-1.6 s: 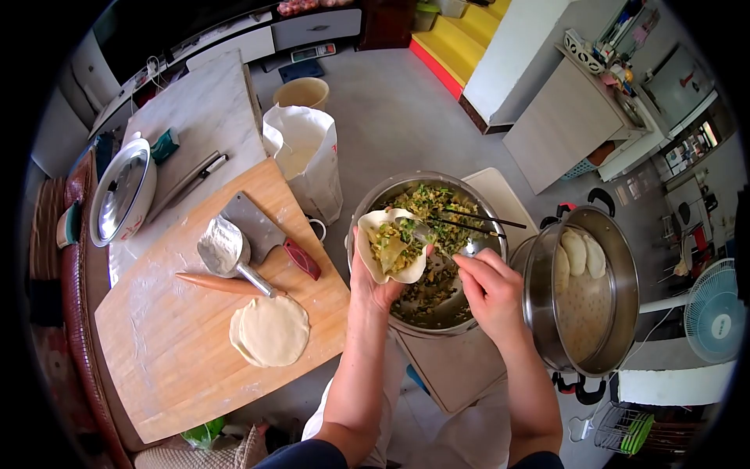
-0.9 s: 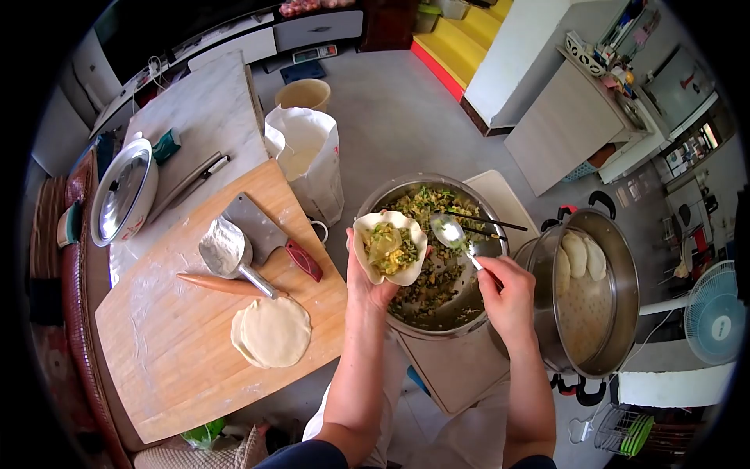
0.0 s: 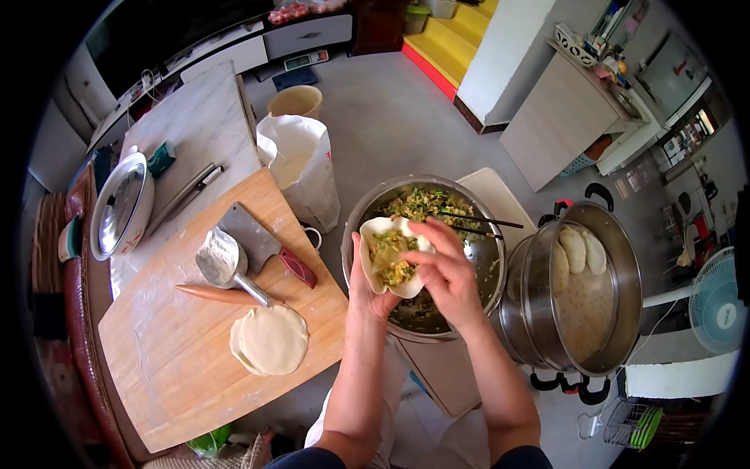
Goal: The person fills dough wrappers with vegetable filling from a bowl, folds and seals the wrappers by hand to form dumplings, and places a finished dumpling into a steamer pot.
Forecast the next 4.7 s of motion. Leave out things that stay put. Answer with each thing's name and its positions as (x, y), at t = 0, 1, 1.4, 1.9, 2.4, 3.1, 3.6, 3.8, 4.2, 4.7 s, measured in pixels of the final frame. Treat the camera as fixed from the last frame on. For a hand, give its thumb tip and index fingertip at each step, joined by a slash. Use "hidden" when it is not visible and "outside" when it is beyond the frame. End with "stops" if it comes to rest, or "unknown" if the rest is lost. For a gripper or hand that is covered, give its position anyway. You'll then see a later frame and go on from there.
left hand: (352, 232)/(390, 218) (357, 232)/(399, 219) (356, 232)/(403, 218) (361, 232)/(398, 222) (351, 233)/(403, 218) (374, 233)/(407, 222) (368, 233)/(403, 232) (368, 232)/(404, 233) (392, 238)/(417, 238) (365, 231)/(417, 236)
right hand: (416, 265)/(407, 257) (444, 262)/(438, 246) (446, 251)/(441, 245) (422, 244)/(416, 234) (417, 300)/(408, 287) (420, 268)/(424, 260) (413, 268)/(408, 252) (412, 270)/(407, 256) (420, 264)/(419, 254) (420, 268)/(428, 246)

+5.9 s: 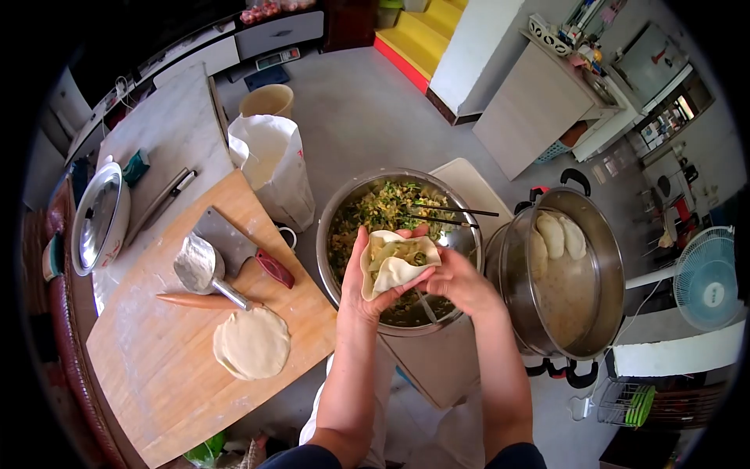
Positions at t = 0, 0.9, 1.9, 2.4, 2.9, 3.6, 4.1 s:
dough wrapper with vegetable filling (dumpling): (397, 261) (411, 272) (412, 276) (415, 279) (409, 283) (408, 282) (412, 289)
left hand: (361, 228)/(405, 232) (381, 236)/(422, 231) (377, 243)/(424, 240) (405, 253)/(434, 245) (407, 257)/(434, 243) (407, 255)/(436, 245) (414, 267)/(440, 253)
right hand: (425, 282)/(413, 240) (426, 300)/(416, 259) (418, 300)/(427, 280) (428, 288)/(436, 282) (423, 292)/(426, 288) (423, 291)/(424, 287) (430, 282)/(435, 278)

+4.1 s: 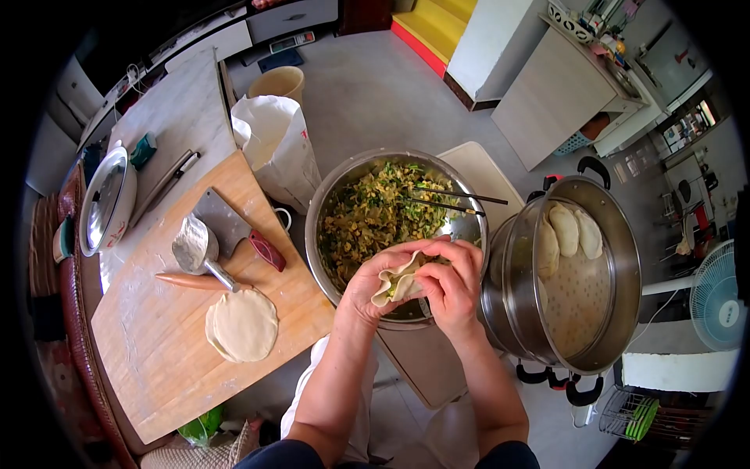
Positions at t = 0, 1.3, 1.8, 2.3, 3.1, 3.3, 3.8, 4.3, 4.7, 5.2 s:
dough wrapper with vegetable filling (dumpling): (400, 280) (403, 284) (405, 286) (405, 287) (407, 288) (407, 288) (408, 274) (414, 278) (421, 285) (423, 280)
left hand: (403, 256)/(435, 242) (395, 244)/(428, 248) (389, 238)/(435, 253) (391, 240)/(435, 252) (384, 238)/(436, 254) (386, 238)/(437, 253) (358, 226)/(429, 243) (364, 229)/(436, 246) (380, 233)/(446, 255) (396, 235)/(445, 242)
right hand: (419, 273)/(424, 270) (420, 280)/(423, 262) (426, 274)/(428, 269) (425, 277)/(429, 268) (426, 277)/(430, 270) (426, 278)/(430, 272) (433, 295)/(450, 228) (428, 305)/(420, 260) (432, 303)/(422, 273) (425, 293)/(427, 260)

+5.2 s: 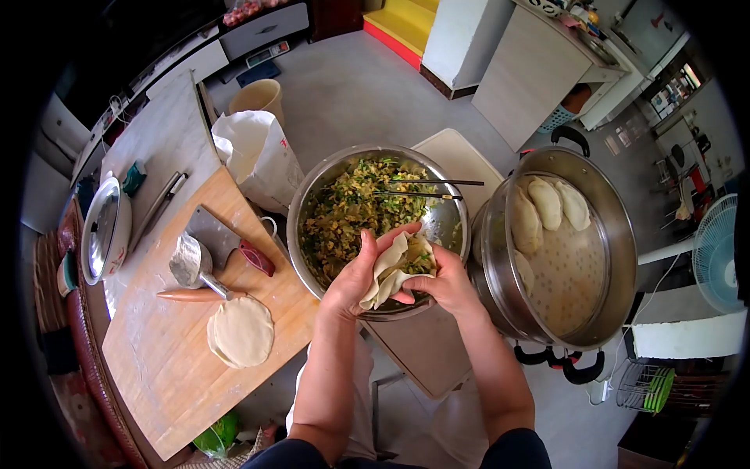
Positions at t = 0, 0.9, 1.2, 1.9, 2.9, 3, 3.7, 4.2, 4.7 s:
dough wrapper with vegetable filling (dumpling): (398, 269) (431, 238) (377, 244) (375, 247) (357, 251) (357, 251) (295, 272) (170, 348) (147, 355)
left hand: (361, 227)/(417, 228) (398, 347)/(430, 184) (389, 307)/(389, 216) (384, 281)/(382, 226) (390, 276)/(389, 223) (388, 274)/(387, 224) (334, 290)/(335, 241) (181, 363)/(175, 323) (152, 369)/(145, 339)
right hand: (403, 281)/(403, 248) (441, 260)/(437, 189) (401, 273)/(401, 206) (398, 268)/(413, 230) (391, 245)/(387, 241) (391, 242)/(387, 233) (317, 271)/(292, 250) (169, 260)/(162, 252) (200, 268)/(199, 263)

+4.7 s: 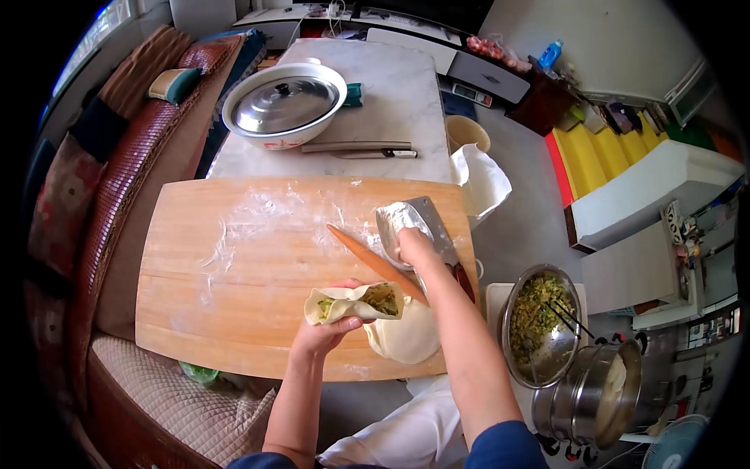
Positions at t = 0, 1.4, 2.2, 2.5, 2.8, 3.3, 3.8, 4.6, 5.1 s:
dough wrapper with vegetable filling (dumpling): (354, 303) (576, 340) (571, 340) (571, 341) stops
left hand: (359, 324)/(360, 284) (578, 360)/(583, 332) (575, 357)/(579, 334) (574, 355)/(578, 334) (577, 355)/(582, 335) stops
right hand: (404, 249)/(402, 243) (589, 348)/(599, 347) (582, 349)/(592, 346) (585, 347)/(595, 346) (584, 350)/(596, 346) (584, 349)/(593, 346) (588, 349)/(596, 349) (587, 354)/(595, 350) (586, 355)/(596, 350)

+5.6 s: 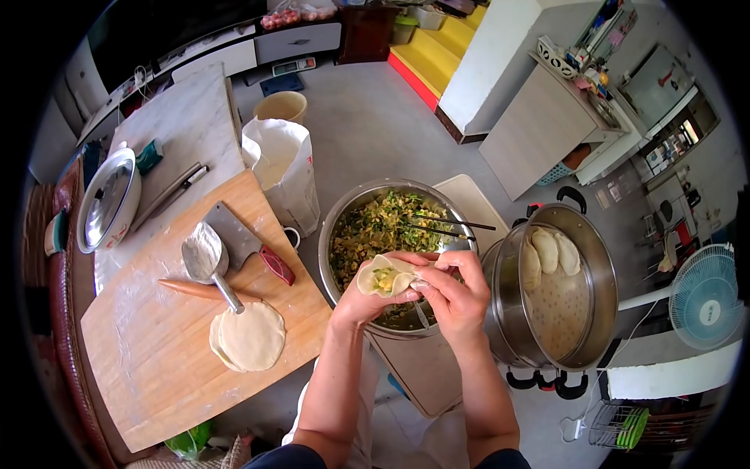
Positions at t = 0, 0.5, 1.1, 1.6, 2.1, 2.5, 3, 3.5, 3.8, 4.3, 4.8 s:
left hand: (420, 297)/(421, 262) (417, 295)/(417, 260) (408, 289)/(410, 255) (381, 279)/(389, 244) (402, 284)/(406, 250) (404, 283)/(409, 250) (403, 286)/(409, 253) (401, 285)/(407, 253) (403, 284)/(409, 252) stops
right hand: (423, 282)/(426, 269) (422, 278)/(415, 265) (418, 277)/(416, 249) (448, 281)/(451, 260) (439, 293)/(452, 277) (435, 285)/(440, 275) (437, 275)/(445, 271) (437, 273)/(444, 267) (436, 272)/(442, 265) (428, 271)/(436, 264) (427, 276)/(432, 260)

